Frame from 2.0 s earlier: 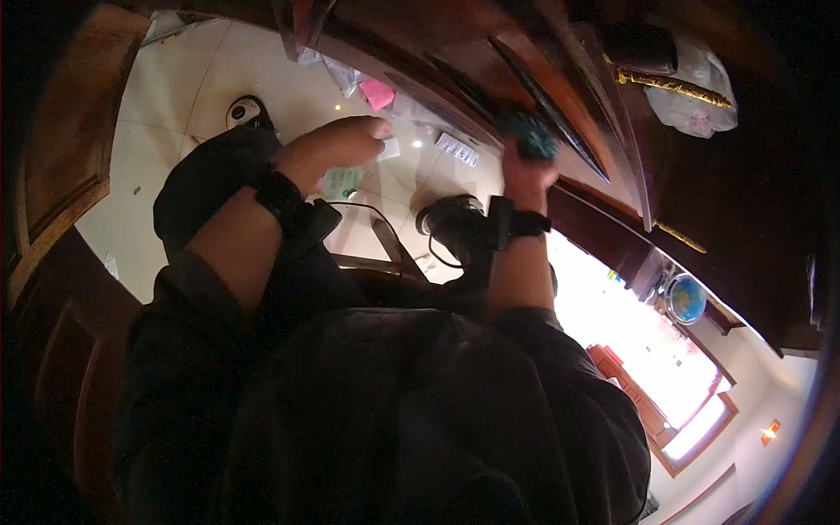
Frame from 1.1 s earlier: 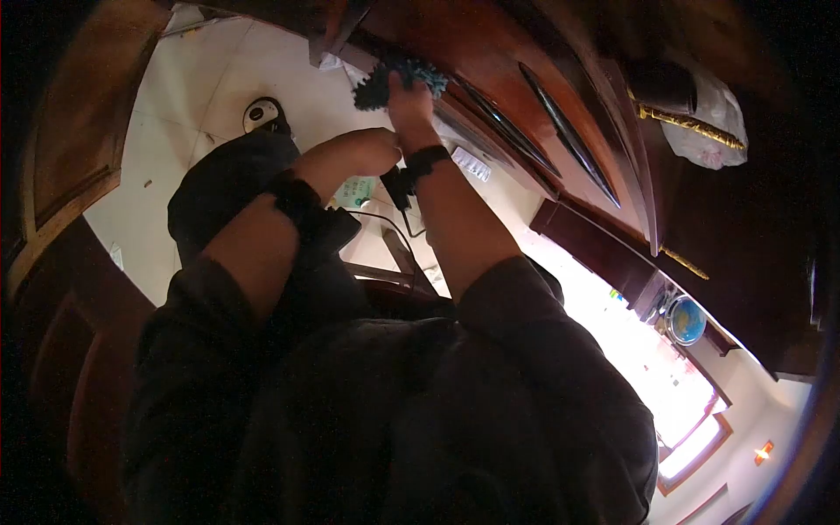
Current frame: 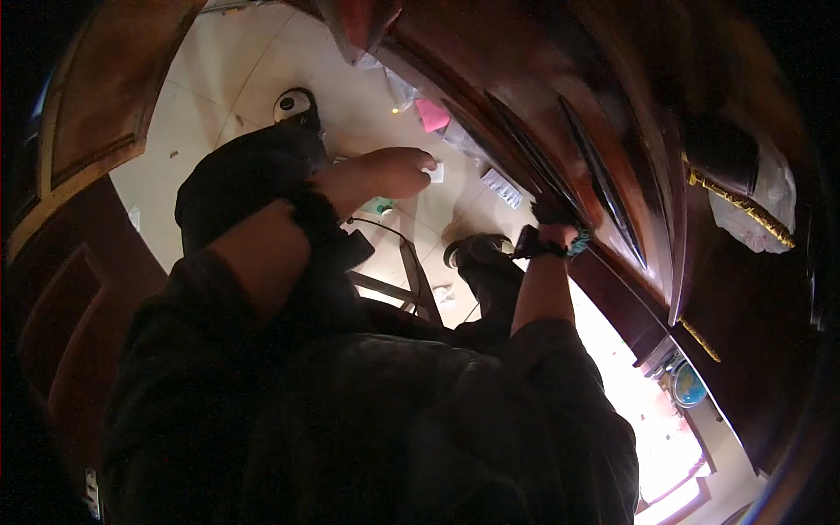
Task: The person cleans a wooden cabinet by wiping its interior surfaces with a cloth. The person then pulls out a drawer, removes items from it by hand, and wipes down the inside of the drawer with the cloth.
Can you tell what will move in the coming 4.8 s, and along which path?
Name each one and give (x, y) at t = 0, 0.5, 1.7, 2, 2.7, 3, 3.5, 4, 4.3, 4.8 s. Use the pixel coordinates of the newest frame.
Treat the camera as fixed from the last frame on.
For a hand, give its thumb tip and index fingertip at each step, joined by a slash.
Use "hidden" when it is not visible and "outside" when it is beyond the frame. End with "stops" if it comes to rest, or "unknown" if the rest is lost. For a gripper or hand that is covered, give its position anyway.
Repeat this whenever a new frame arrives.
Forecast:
teal chenille cleaning cloth: (562, 223) (387, 53) (559, 221) (516, 183) (507, 197) (500, 192) (501, 194) (513, 189) (515, 180) (458, 243)
wooden drawer: (479, 139) (479, 139) (479, 139) (479, 139) (494, 150) (492, 148) (491, 154) (484, 127) (482, 139) (464, 169)
left hand: (420, 179)/(430, 173) (401, 208)/(386, 213) (422, 222)/(408, 226) (417, 220)/(416, 220) (417, 212)/(420, 214) (428, 214)/(425, 213) (409, 213)/(413, 210) (420, 205)/(425, 208) (421, 209)/(423, 211) (424, 203)/(427, 205)
right hand: (540, 217)/(553, 213) (360, 73)/(375, 54) (535, 206)/(550, 196) (531, 182)/(524, 163) (512, 190)/(506, 178) (506, 187)/(502, 172) (512, 182)/(509, 162) (484, 144)/(497, 134) (522, 157)/(516, 140) (433, 216)/(445, 211)

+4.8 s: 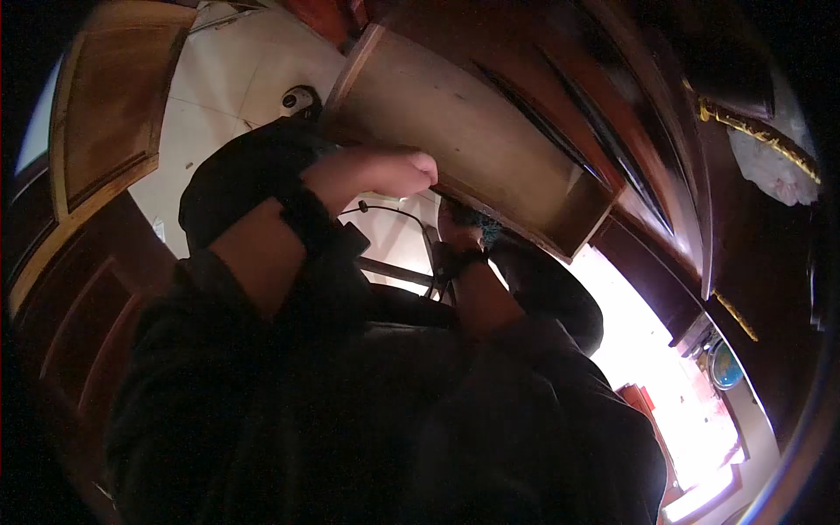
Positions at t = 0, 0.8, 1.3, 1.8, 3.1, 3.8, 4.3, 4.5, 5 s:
teal chenille cleaning cloth: (475, 223) (598, 221) (557, 206) (475, 179) (538, 218) (423, 157) (440, 163) (413, 200) (519, 184)
wooden drawer: (470, 144) (482, 150) (482, 150) (482, 150) (482, 150) (482, 150) (485, 151) (478, 156) (444, 142)
left hand: (425, 181)/(430, 184) (430, 187)/(431, 188) (421, 177)/(423, 177) (437, 196)/(435, 197) (427, 204)/(425, 212) (422, 207)/(421, 212) (421, 207)/(422, 216) (421, 204)/(423, 213) (417, 199)/(418, 208)
right hand: (447, 197)/(459, 191) (594, 212)/(614, 217) (550, 215)/(555, 208) (478, 175)/(474, 173) (525, 225)/(533, 214) (422, 188)/(425, 164) (435, 186)/(435, 175) (414, 208)/(416, 202) (531, 186)/(528, 183)

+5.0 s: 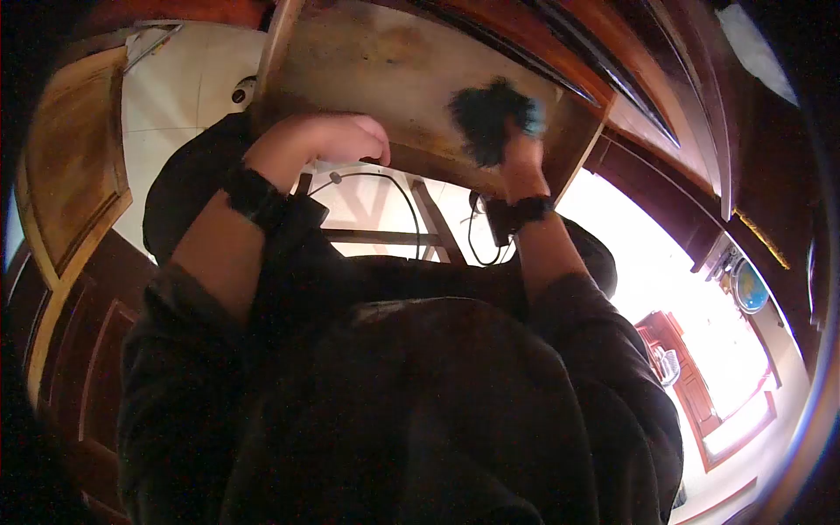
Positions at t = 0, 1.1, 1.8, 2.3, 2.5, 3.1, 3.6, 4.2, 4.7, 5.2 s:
teal chenille cleaning cloth: (493, 115) (498, 61) (335, 20) (324, 44) (318, 10) (308, 7) (275, 93) (467, 142) (387, 60) (425, 37)
left hand: (374, 155)/(380, 164) (388, 155)/(384, 166) (379, 156)/(378, 167) (383, 169)/(379, 179) (376, 169)/(375, 179) (381, 157)/(383, 173) (393, 179)/(391, 192) (384, 175)/(389, 186) (389, 166)/(390, 177) (382, 157)/(387, 167)
right hand: (508, 115)/(504, 112) (439, 21)/(449, 0) (331, 46)/(326, 19) (306, 86)/(288, 58) (319, 22)/outside (304, 6)/outside (273, 106)/(268, 98) (471, 155)/(469, 138) (375, 95)/(367, 67) (428, 16)/(437, 6)

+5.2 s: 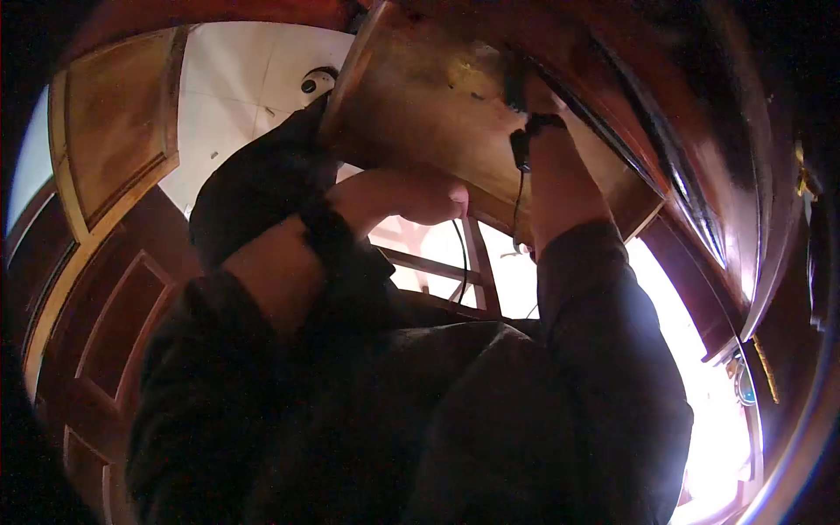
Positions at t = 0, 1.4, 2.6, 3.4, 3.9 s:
teal chenille cleaning cloth: (517, 81) (619, 171) (614, 195) (565, 171) (579, 163)
right hand: (526, 61)/(536, 51) (613, 133)/(627, 122) (595, 196)/(602, 185) (563, 178)/(573, 168) (595, 144)/(608, 146)

